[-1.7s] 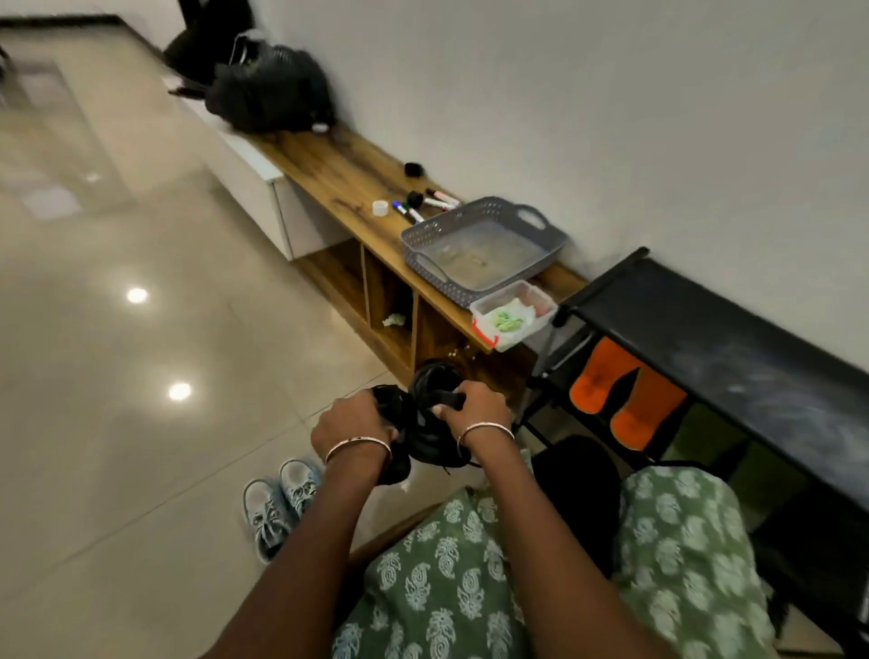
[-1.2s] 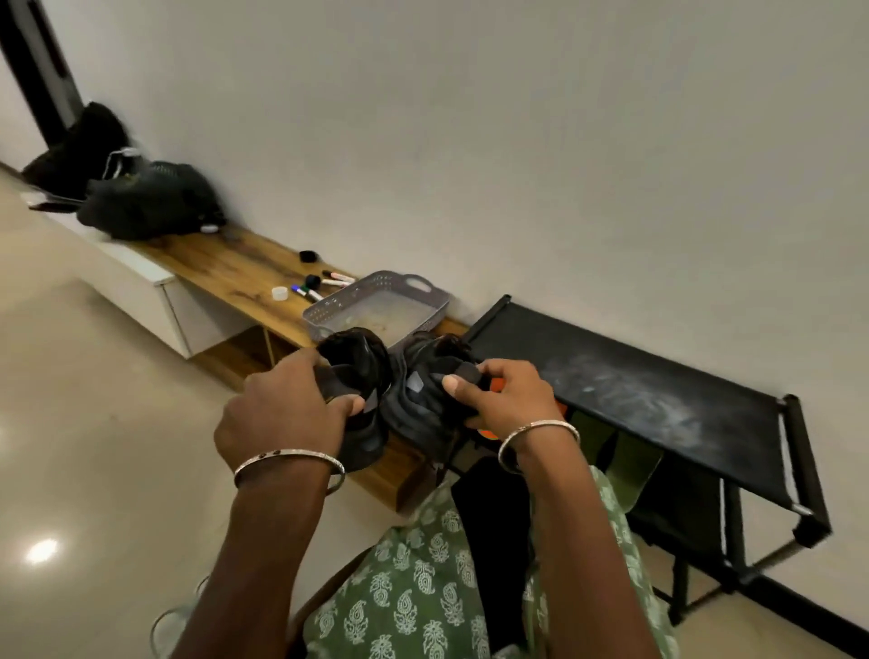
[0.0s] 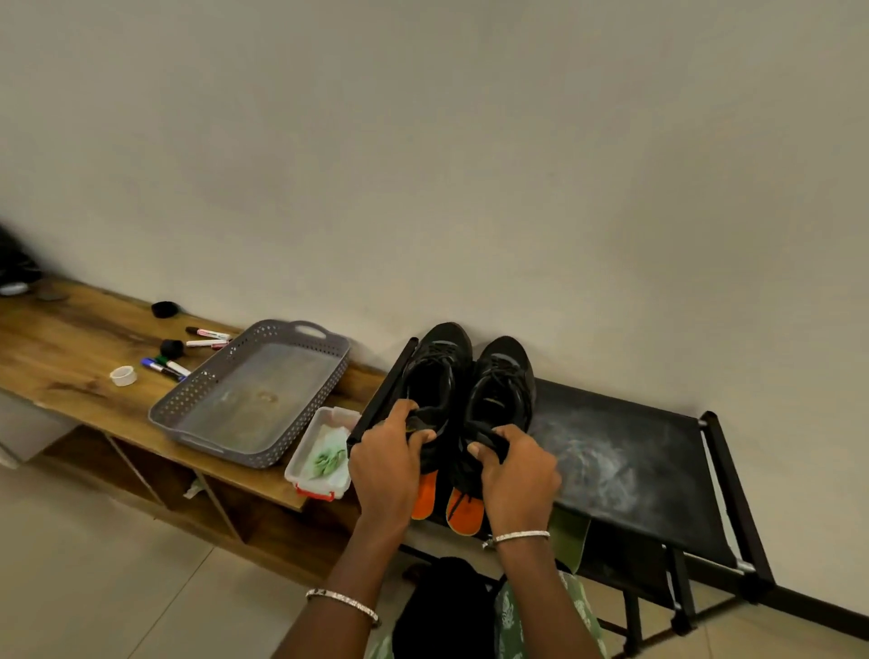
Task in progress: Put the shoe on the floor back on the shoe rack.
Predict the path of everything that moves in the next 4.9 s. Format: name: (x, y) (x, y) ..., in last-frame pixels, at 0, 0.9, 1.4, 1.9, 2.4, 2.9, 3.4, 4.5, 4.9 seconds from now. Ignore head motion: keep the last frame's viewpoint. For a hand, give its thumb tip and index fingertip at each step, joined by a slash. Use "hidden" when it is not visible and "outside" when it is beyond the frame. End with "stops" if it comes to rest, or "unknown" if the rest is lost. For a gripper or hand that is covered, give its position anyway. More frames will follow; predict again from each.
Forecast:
black sneaker: (497, 397) (505, 413) stops
white and light blue sneaker: outside outside outside outside outside outside outside (342, 418) (531, 369)
white and light blue sneaker: outside outside outside outside outside outside outside (434, 439) (614, 412)
left hand: (429, 425)/(414, 402) (234, 563)/(217, 546) outside outside outside outside outside (348, 485)/(316, 456) (526, 411)/(510, 382)
right hand: (476, 440)/(493, 430) (279, 532)/(288, 523) outside outside outside outside outside (444, 491)/(460, 494) (618, 445)/(633, 444)

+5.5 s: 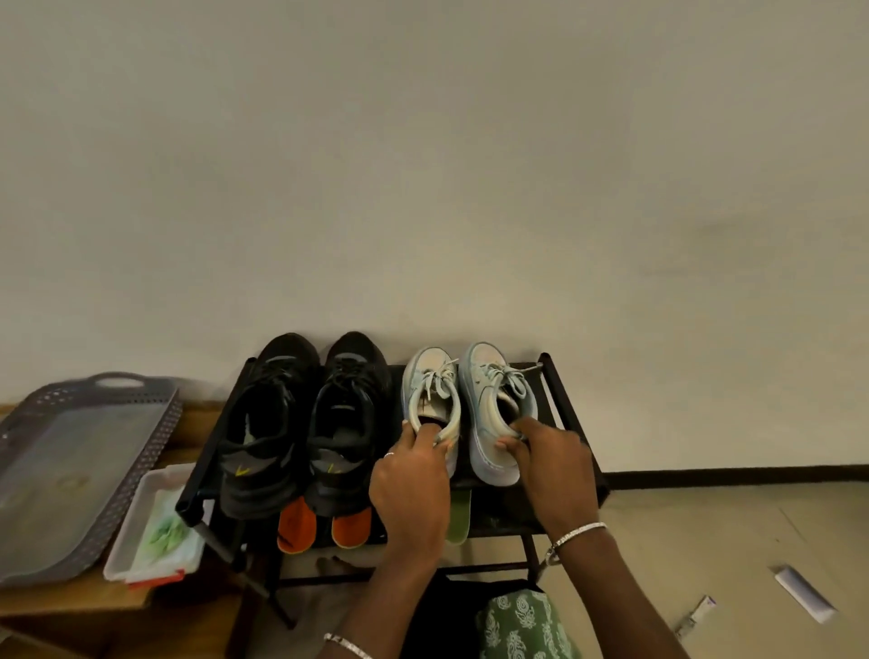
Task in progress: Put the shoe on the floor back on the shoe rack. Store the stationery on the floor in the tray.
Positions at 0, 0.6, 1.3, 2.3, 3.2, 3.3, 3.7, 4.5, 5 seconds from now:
white and light blue sneaker: (497, 408) (493, 422) (494, 426) (502, 428) stops
white marker with black cap: hidden hidden hidden (625, 650) (625, 650) (625, 650) (622, 649) (640, 609) (651, 547)
small blue and silver stapler: (695, 617) (695, 617) (695, 617) (695, 617) (695, 617) (695, 617) (687, 623) (675, 653) (717, 578)
left hand: (447, 462)/(434, 450) (436, 468)/(434, 445) (468, 485)/(464, 452) (676, 577)/(679, 566) (624, 620)/(612, 617) (622, 627)/(608, 628) (628, 651)/(603, 647) (651, 618)/(632, 624) (650, 566)/(658, 574)
right hand: (502, 431)/(513, 432) (504, 471)/(506, 470) (528, 483)/(524, 459) (742, 635)/(732, 625) outside (677, 655)/(688, 640) outside/(670, 655) outside (750, 582)/(753, 585)

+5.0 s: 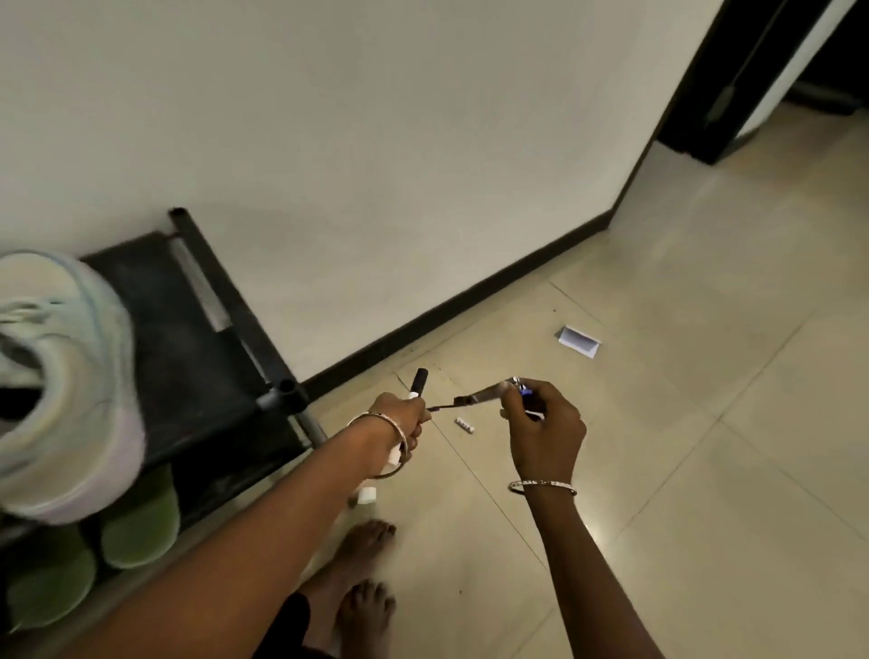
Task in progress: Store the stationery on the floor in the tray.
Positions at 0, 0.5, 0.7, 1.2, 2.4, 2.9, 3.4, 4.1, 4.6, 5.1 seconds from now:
white marker with black cap: (411, 401) outside hidden hidden outside outside outside outside stops
small blue and silver stapler: (482, 395) (213, 483) outside hidden outside outside outside outside stops
left hand: (418, 421)/(427, 426) outside/(84, 542) unknown
right hand: (506, 385)/(510, 385) (247, 513)/(246, 520) unknown

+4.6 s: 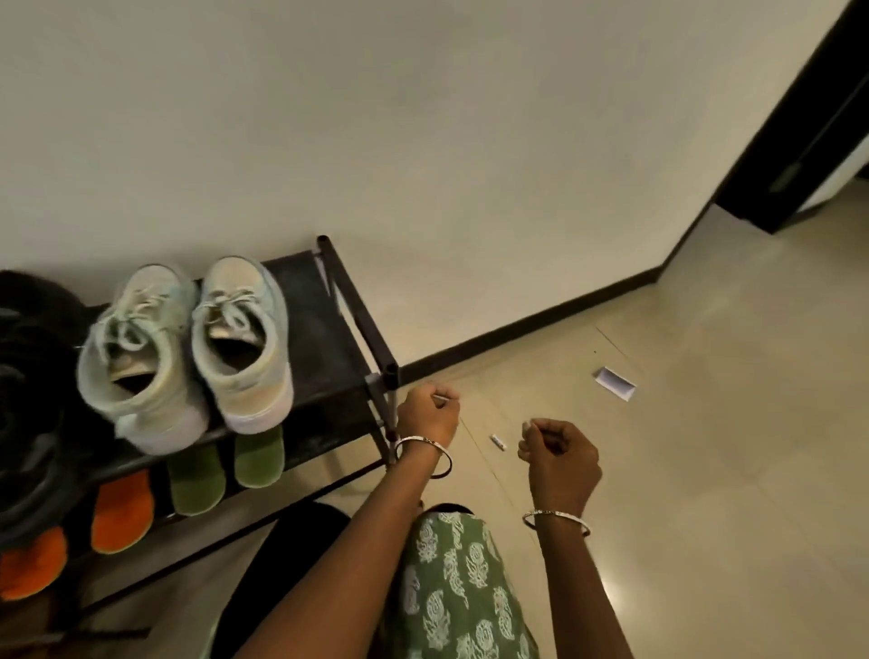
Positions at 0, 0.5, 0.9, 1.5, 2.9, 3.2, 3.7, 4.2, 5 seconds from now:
white tape roll: hidden hidden hidden hidden (428, 435) (336, 426) (246, 195) outside hidden
white battery: (498, 443) (498, 443) (498, 443) (498, 444) (540, 483) (432, 452) (317, 215) outside hidden
left hand: (452, 404)/(462, 402) (433, 473)/(432, 467) (429, 510)/(424, 492) (420, 520)/(422, 499) (470, 442)/(442, 440) (368, 427)/(365, 422) (279, 191)/(245, 184) outside unknown
right hand: (531, 428)/(533, 426) (507, 494)/(506, 493) (501, 481)/(498, 479) (508, 455)/(508, 452) (554, 465)/(554, 456) (434, 441)/(438, 421) (325, 216)/(326, 215) outside outside

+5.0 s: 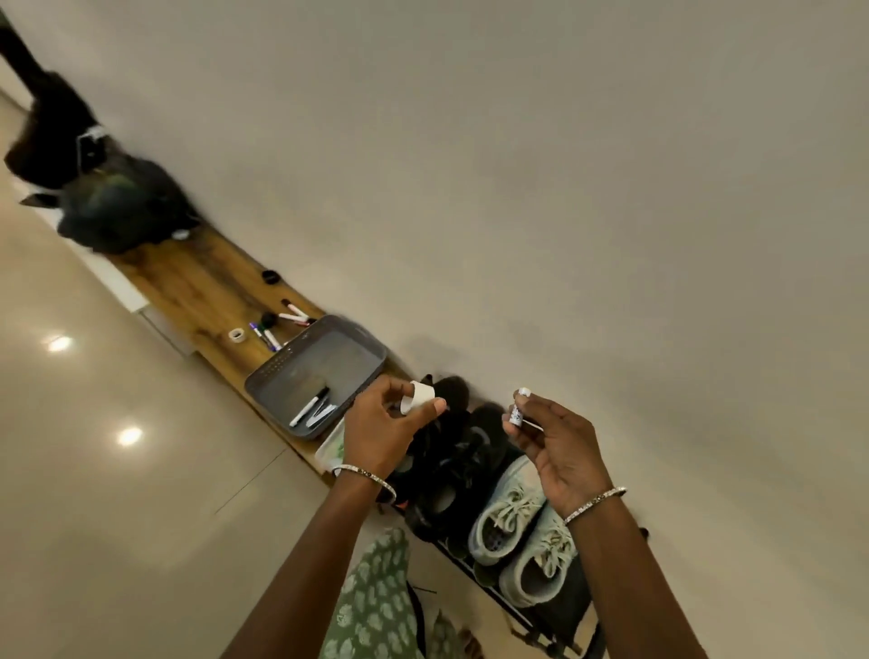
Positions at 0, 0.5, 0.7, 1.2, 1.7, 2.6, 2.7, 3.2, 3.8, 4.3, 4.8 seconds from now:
white marker with black cap: (308, 406) (308, 406) (308, 406) (308, 406) (308, 406) (308, 406) (308, 406) (308, 406) (308, 406) (314, 398) (348, 364)
white tape roll: (417, 398) (330, 347) (294, 317) (216, 307) (245, 348) (262, 366) (264, 368) (273, 376) (273, 376) (279, 380) (280, 382)
white battery: (520, 408) (407, 360) (366, 334) (273, 325) (275, 360) (307, 385) (312, 384) (323, 342) stops
left hand: (442, 404)/(416, 396) (354, 349)/(324, 342) (311, 327)/(294, 313) (227, 318)/(223, 302) (244, 358)/(251, 347) (265, 387)/(284, 378) (268, 393)/(285, 381) (287, 354)/(288, 349) (289, 356)/(291, 352) (279, 385)/(291, 380) (279, 389)/(291, 377)
right hand: (517, 400)/(513, 398) (401, 355)/(406, 352) (362, 329)/(368, 329) (272, 320)/(278, 322) (270, 362)/(274, 360) (305, 382)/(310, 386) (309, 383)/(316, 387) (320, 341)/(326, 341) (318, 387)/(320, 386) (301, 402)/(309, 405) (337, 368)/(344, 371)

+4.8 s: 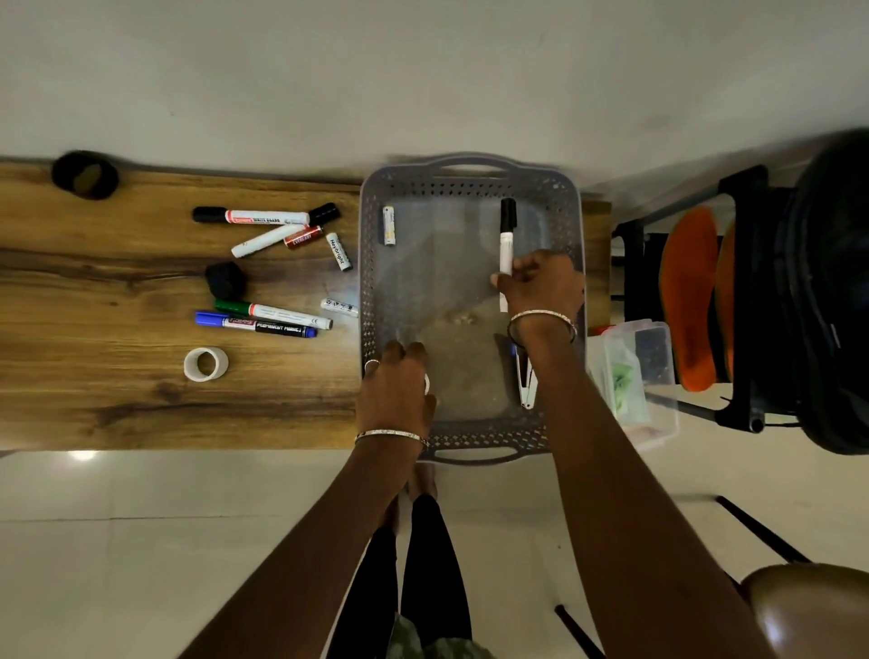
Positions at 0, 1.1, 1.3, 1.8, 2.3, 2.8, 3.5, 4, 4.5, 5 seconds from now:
white marker with black cap: (506, 251) (560, 356) (556, 370) (522, 370) (515, 368) (535, 363) stops
small blue and silver stapler: (524, 376) (527, 357) (524, 357) (523, 230) (520, 242) stops
white marker with green cap: (276, 314) (276, 314) (276, 314) (276, 314) (276, 314) (276, 314) (276, 314) (270, 315) (356, 317) (518, 367)
black marker with blue cap: (255, 325) (255, 325) (255, 325) (255, 325) (255, 325) (255, 325) (255, 325) (248, 322) (248, 348) (439, 368)
left hand: (428, 394)/(419, 353) (541, 368)/(509, 356) (543, 354)/(512, 358) (536, 240)/(505, 231) (529, 235)/(490, 240) (412, 347)/(407, 356) (239, 346)/(246, 358) (249, 309)/(243, 336) (249, 328)/(262, 354) (453, 370)/(437, 376)
right hand: (492, 275)/(509, 270) (543, 378)/(561, 371) (547, 393)/(561, 385) (516, 405)/(531, 388) (512, 409)/(537, 394) (527, 395)/(538, 387) (287, 313)/(283, 293) (302, 327)/(301, 311) (355, 359)/(364, 349) (510, 398)/(524, 393)

